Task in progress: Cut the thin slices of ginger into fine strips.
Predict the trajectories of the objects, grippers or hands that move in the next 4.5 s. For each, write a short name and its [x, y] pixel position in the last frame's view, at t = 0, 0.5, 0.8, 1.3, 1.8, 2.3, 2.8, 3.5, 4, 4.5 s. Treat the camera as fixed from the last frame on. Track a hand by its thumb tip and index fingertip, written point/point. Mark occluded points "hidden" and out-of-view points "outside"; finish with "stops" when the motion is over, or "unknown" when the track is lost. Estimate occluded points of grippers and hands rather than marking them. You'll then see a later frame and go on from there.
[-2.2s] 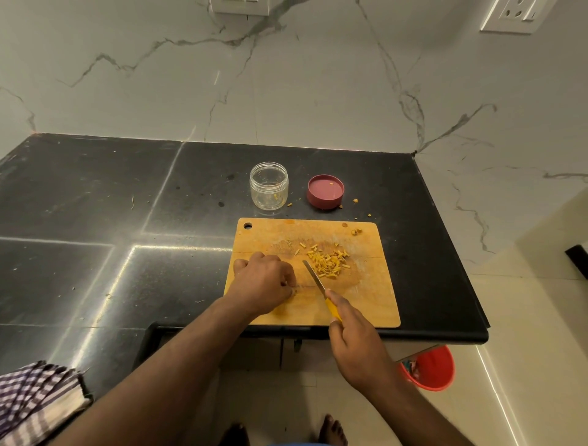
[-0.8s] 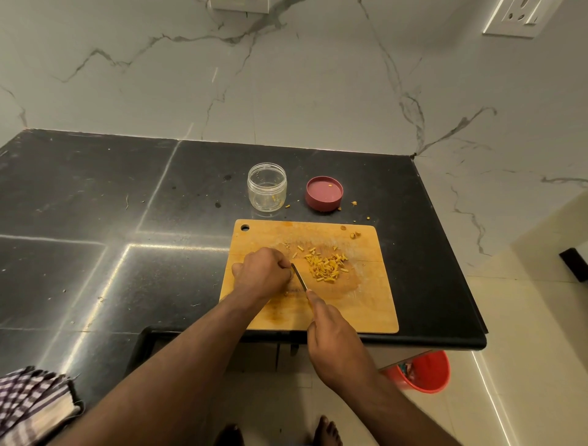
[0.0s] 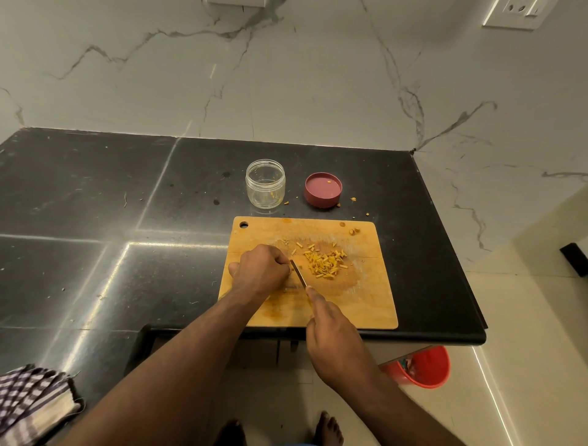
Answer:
yellow-handled knife: [306, 287] [312, 300] [307, 289] [310, 301] [300, 284] [310, 294] [302, 288] [303, 296] [296, 285] [320, 298]
left hand: [285, 263]/[288, 267] [285, 263]/[286, 266] [282, 263]/[286, 267] [282, 263]/[285, 267] [282, 262]/[286, 266] [280, 263]/[286, 266] [282, 263]/[284, 260] [267, 257]/[275, 256] [251, 265]/[262, 262] [245, 270]/[255, 264]
right hand: [310, 311]/[308, 277] [315, 323]/[312, 289] [309, 314]/[307, 280] [314, 325]/[311, 289] [305, 310]/[302, 276] [312, 318]/[310, 284] [306, 315]/[303, 280] [314, 321]/[310, 287] [300, 308]/[299, 278] [315, 320]/[318, 287]

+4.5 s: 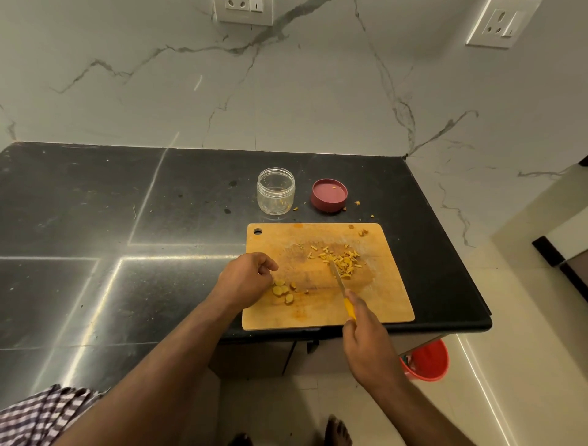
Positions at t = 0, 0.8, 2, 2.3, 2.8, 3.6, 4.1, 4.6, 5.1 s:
yellow-handled knife: [345, 296] [353, 305] [340, 299] [343, 299] [328, 292] [328, 290] [331, 300] [322, 291] [327, 295]
left hand: [268, 274]/[277, 268] [292, 297]/[294, 294] [300, 268]/[306, 266] [304, 268]/[306, 266] [305, 270]/[306, 269] [301, 269]/[305, 269] stops
right hand: [342, 317]/[341, 286] [361, 326]/[354, 295] [344, 316]/[339, 286] [346, 316]/[342, 284] [332, 315]/[328, 282] [332, 316]/[328, 282] [335, 326]/[330, 292] [328, 317]/[324, 285] [332, 320]/[328, 286]

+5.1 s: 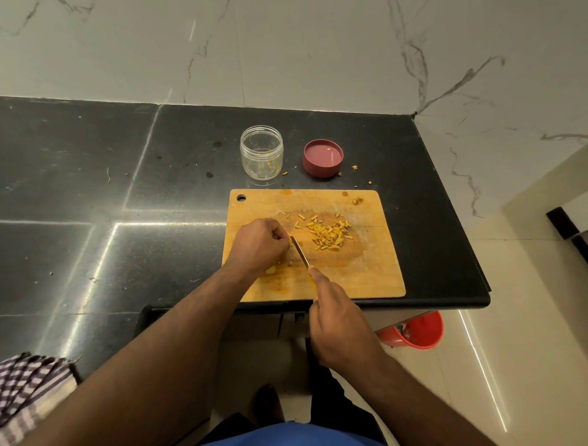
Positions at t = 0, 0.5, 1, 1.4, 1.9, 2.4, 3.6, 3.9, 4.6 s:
yellow-handled knife: [309, 269] [311, 276] [303, 265] [311, 271] [307, 273] [307, 267] [342, 252] [340, 253] [327, 267]
left hand: [284, 240]/[288, 240] [284, 240]/[287, 240] [285, 241]/[282, 230] [282, 242]/[282, 233] [282, 242]/[283, 232] [273, 230]/[276, 224] [260, 232]/[270, 231] [262, 237]/[269, 233] [261, 259]/[265, 253]
right hand: [313, 295]/[310, 258] [315, 306]/[312, 268] [308, 293]/[306, 258] [315, 300]/[312, 265] [314, 307]/[308, 270] [312, 296]/[309, 260] [344, 280]/[343, 246] [345, 277]/[340, 248] [334, 285]/[327, 255]

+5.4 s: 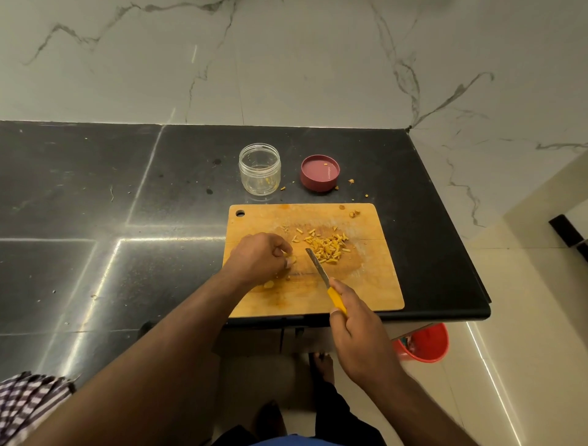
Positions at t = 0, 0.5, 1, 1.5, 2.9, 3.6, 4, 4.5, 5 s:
yellow-handled knife: [329, 286] [314, 284] [319, 297] [309, 282] [313, 287] [315, 295] [305, 282] [311, 290] [303, 282]
left hand: [288, 260]/[292, 252] [289, 262]/[291, 261] [287, 260]/[288, 263] stops
right hand: [334, 304]/[331, 271] [320, 310]/[316, 277] [329, 343]/[329, 342] [314, 308]/[311, 275] [319, 310]/[315, 278] [321, 327]/[314, 293] [309, 308]/[307, 274] [315, 317]/[311, 281] [308, 308]/[305, 274]

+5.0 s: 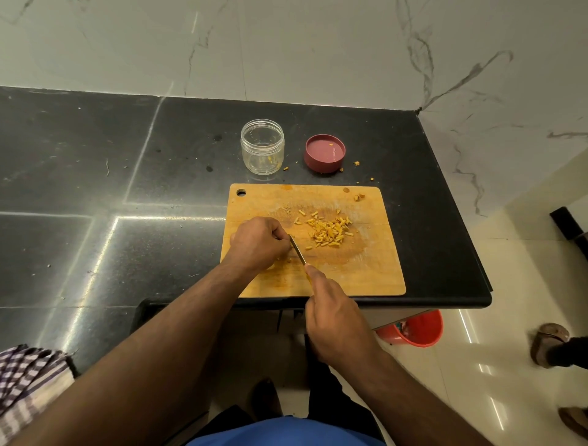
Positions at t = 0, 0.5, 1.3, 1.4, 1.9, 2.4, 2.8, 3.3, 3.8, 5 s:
yellow-handled knife: [305, 264] [312, 271] [308, 268] [306, 266] [320, 277] [336, 269] [336, 261] [324, 259] [330, 260] [307, 266]
thin ginger slice: hidden hidden hidden hidden hidden [275, 253] [275, 253] [275, 253] [277, 253] [288, 246]
left hand: [288, 242]/[288, 245] [285, 244]/[285, 235] [284, 244]/[284, 231] [284, 244]/[284, 230] [283, 244]/[284, 231] [264, 230]/[272, 224] [261, 231]/[270, 229] [267, 247]/[273, 243] [280, 247]/[278, 246] [285, 240]/[286, 241]
right hand: [309, 291]/[307, 257] [316, 298]/[313, 262] [313, 295]/[309, 261] [311, 292]/[307, 258] [326, 303]/[319, 270] [339, 295]/[337, 263] [338, 286]/[336, 255] [331, 288]/[326, 255] [335, 285]/[331, 256] [312, 288]/[310, 254]

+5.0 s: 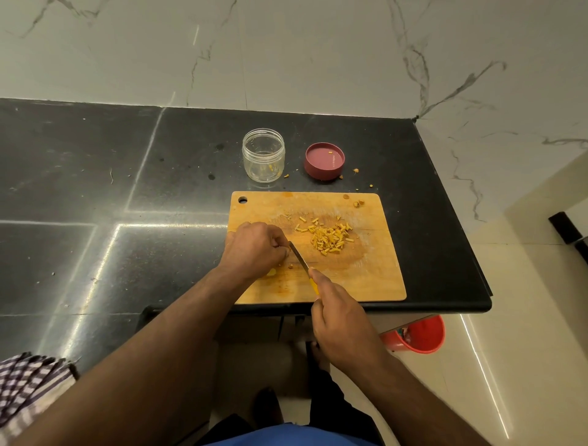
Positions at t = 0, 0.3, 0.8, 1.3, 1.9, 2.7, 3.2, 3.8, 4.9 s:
yellow-handled knife: [309, 271] [307, 270] [307, 272] [316, 276] [309, 283] [313, 283] [302, 273] [304, 275] [331, 270]
left hand: [286, 246]/[288, 247] [286, 245]/[286, 248] [286, 245]/[285, 247] [285, 243]/[285, 244] [284, 244]/[281, 247] [283, 244]/[281, 248] [283, 243]/[280, 249] [283, 245]/[277, 245] [260, 235]/[274, 237]
right hand: [313, 293]/[311, 260] [313, 297]/[310, 263] [311, 297]/[307, 262] [321, 302]/[316, 270] [316, 310]/[310, 275] [316, 314]/[311, 278] [307, 299]/[304, 264] [310, 300]/[306, 266] [333, 299]/[328, 267]

